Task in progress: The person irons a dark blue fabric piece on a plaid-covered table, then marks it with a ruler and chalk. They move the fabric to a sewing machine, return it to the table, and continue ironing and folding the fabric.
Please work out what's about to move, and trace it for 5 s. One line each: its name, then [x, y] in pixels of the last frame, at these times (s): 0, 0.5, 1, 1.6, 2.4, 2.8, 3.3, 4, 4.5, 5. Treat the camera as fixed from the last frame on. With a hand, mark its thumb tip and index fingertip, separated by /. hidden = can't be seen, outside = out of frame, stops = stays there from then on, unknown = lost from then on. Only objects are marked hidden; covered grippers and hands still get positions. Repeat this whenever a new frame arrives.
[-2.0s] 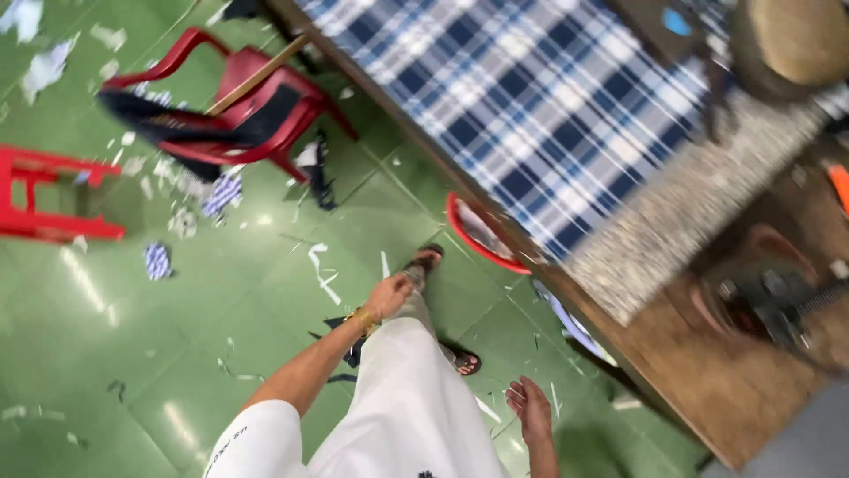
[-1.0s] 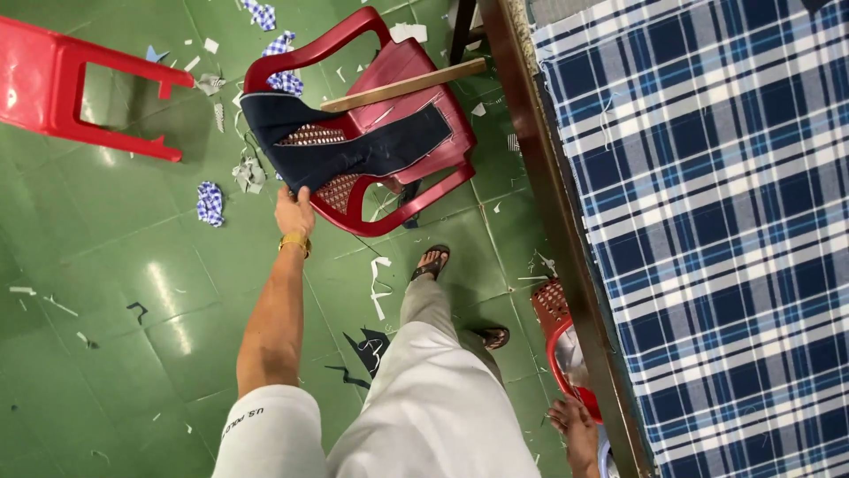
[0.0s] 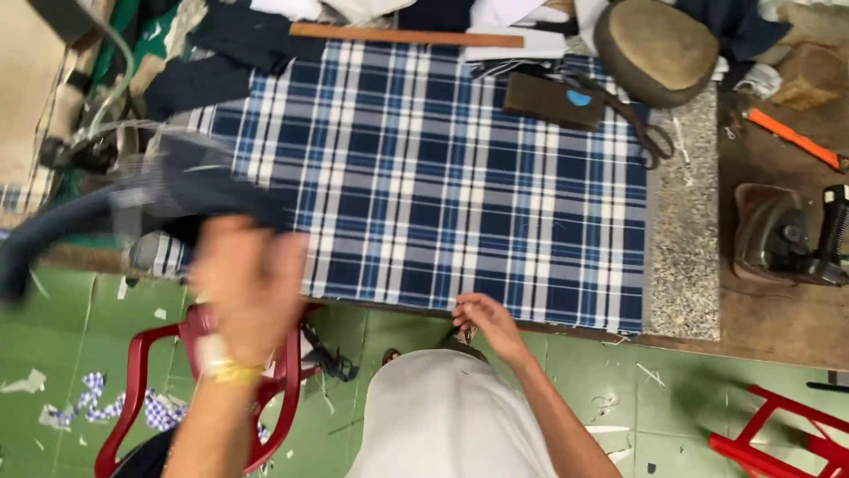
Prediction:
dark blue trouser fabric panel: [179, 199] [408, 162] [393, 157] [402, 161] [448, 190] [441, 187] [425, 186] [354, 205] [380, 181] [420, 98]
left hand: [300, 237]/[276, 250] [470, 258]/[463, 245] [385, 191]/[379, 183] [407, 227]/[408, 229] [277, 215]/[270, 199] [320, 224]/[336, 201] [232, 181]/[237, 169] [162, 84]/[161, 70] [118, 97]/[126, 82] unknown
right hand: [467, 307]/[456, 300] [579, 287]/[558, 291] [485, 208]/[490, 196] [471, 139]/[472, 138] [549, 252]/[562, 239] [552, 226]/[544, 203] [558, 249]/[555, 241] [523, 243]/[531, 216] [604, 176]/[603, 174] [718, 151]/[705, 128]

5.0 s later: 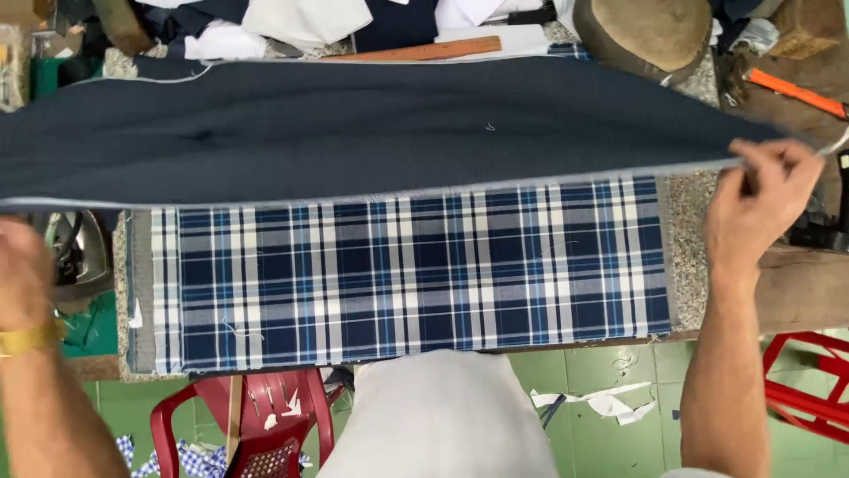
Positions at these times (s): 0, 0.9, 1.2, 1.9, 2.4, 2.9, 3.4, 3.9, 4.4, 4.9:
dark blue trouser fabric panel: [398, 130] [381, 236] [364, 242] stops
steam iron with black handle and beige hose: [816, 219] [816, 219] [816, 219] [816, 219] [816, 219] [804, 209] [815, 238] [584, 285] [353, 234] [300, 194]
right hand: [748, 168]/[732, 146] [611, 278]/[606, 269] [423, 268]/[427, 243] [586, 244]/[615, 221] [580, 203]/[593, 179] [832, 191]/outside [834, 201]/[848, 215] [569, 257]/[593, 256] [292, 232]/[326, 215] [232, 183]/[276, 177]

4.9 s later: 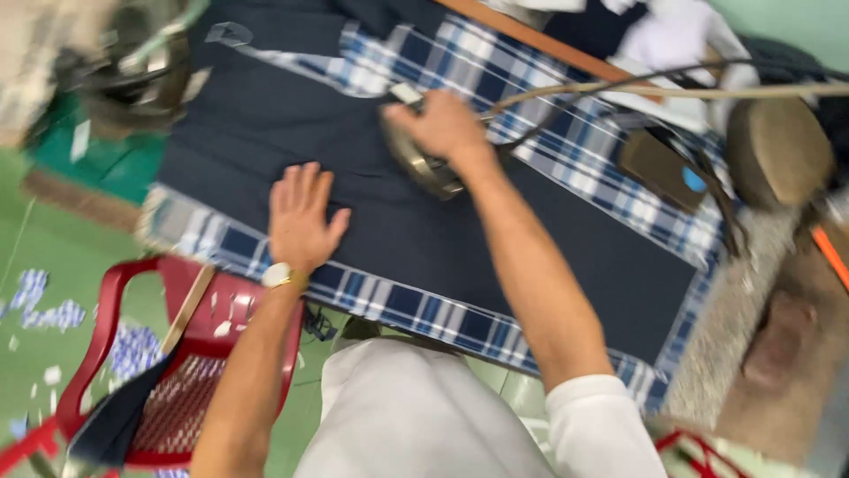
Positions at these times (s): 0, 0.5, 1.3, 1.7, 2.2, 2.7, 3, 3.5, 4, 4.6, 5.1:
steam iron with black handle and beige hose: [424, 146] [551, 243] [654, 290] [508, 239] [457, 273] [638, 335] [668, 348] [588, 317] [450, 216] [561, 237] [670, 303]
left hand: [346, 210]/[329, 173] [353, 212]/[332, 174] [353, 214]/[331, 177] [352, 211]/[329, 174] [357, 213]/[335, 175] [363, 215]/[336, 177] [361, 214]/[336, 177] [350, 214]/[330, 176] [344, 211]/[326, 176] [352, 215]/[330, 176] [353, 214]/[331, 176]
right hand: [388, 107]/[419, 119] [580, 211]/[584, 223] [683, 254]/[689, 284] [494, 211]/[512, 232] [449, 260]/[459, 259] [696, 310]/[691, 327] [728, 320]/[721, 349] [608, 298]/[607, 304] [429, 201]/[446, 205] [594, 200]/[591, 230] [728, 265]/[725, 300]

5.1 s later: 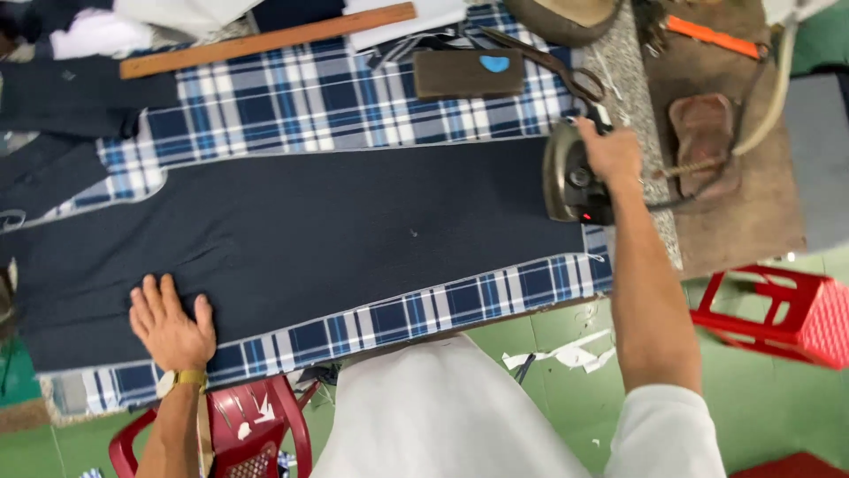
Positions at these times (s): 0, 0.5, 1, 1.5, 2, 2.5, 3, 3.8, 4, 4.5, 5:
steam iron with black handle and beige hose: [580, 175] [513, 208] [282, 272] [185, 195] [204, 227] [372, 283] [587, 215] [338, 282] [260, 299] [288, 312] [488, 215]
left hand: [202, 296]/[165, 276] [202, 300]/[165, 281] [207, 295]/[170, 276] [203, 296]/[166, 277] [194, 297]/[158, 278] [198, 296]/[163, 277] [203, 292]/[168, 273] [180, 299]/[162, 276] [112, 316]/[112, 294] [172, 304]/[161, 289] [235, 290]/[214, 278]
right hand: [576, 117]/[605, 147] [488, 170]/[517, 188] [225, 286]/[268, 269] [118, 179]/[167, 174] [144, 217]/[194, 209] [327, 295]/[363, 288] [581, 171]/[595, 194] [294, 308]/[326, 292] [205, 338]/[239, 314] [219, 357]/[259, 335] [459, 180]/[482, 198]

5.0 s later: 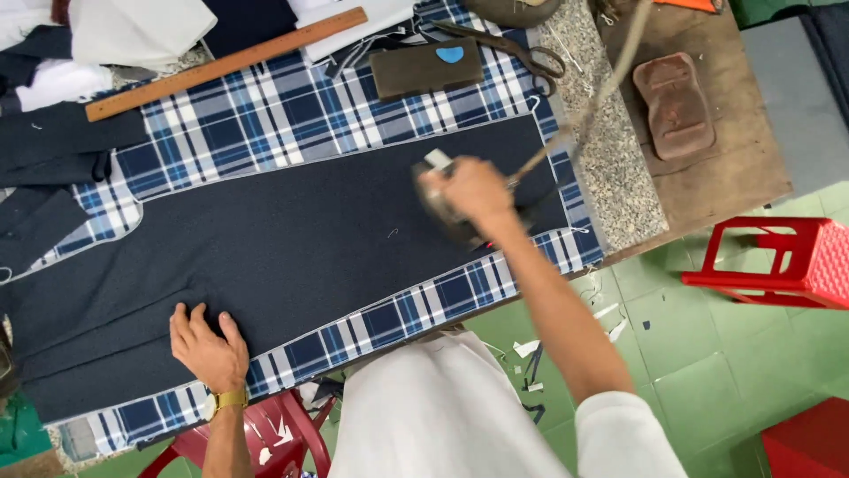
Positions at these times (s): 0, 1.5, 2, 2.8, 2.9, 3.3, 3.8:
steam iron with black handle and beige hose: [458, 206] [202, 228] [216, 221] [523, 145] [543, 147] [511, 171] [329, 244]
right hand: [424, 175]/[450, 190] [124, 232]/[189, 221] [138, 215]/[190, 210] [495, 103]/[522, 122] [523, 97]/[546, 118] [488, 130]/[511, 146] [263, 244]/[302, 245]

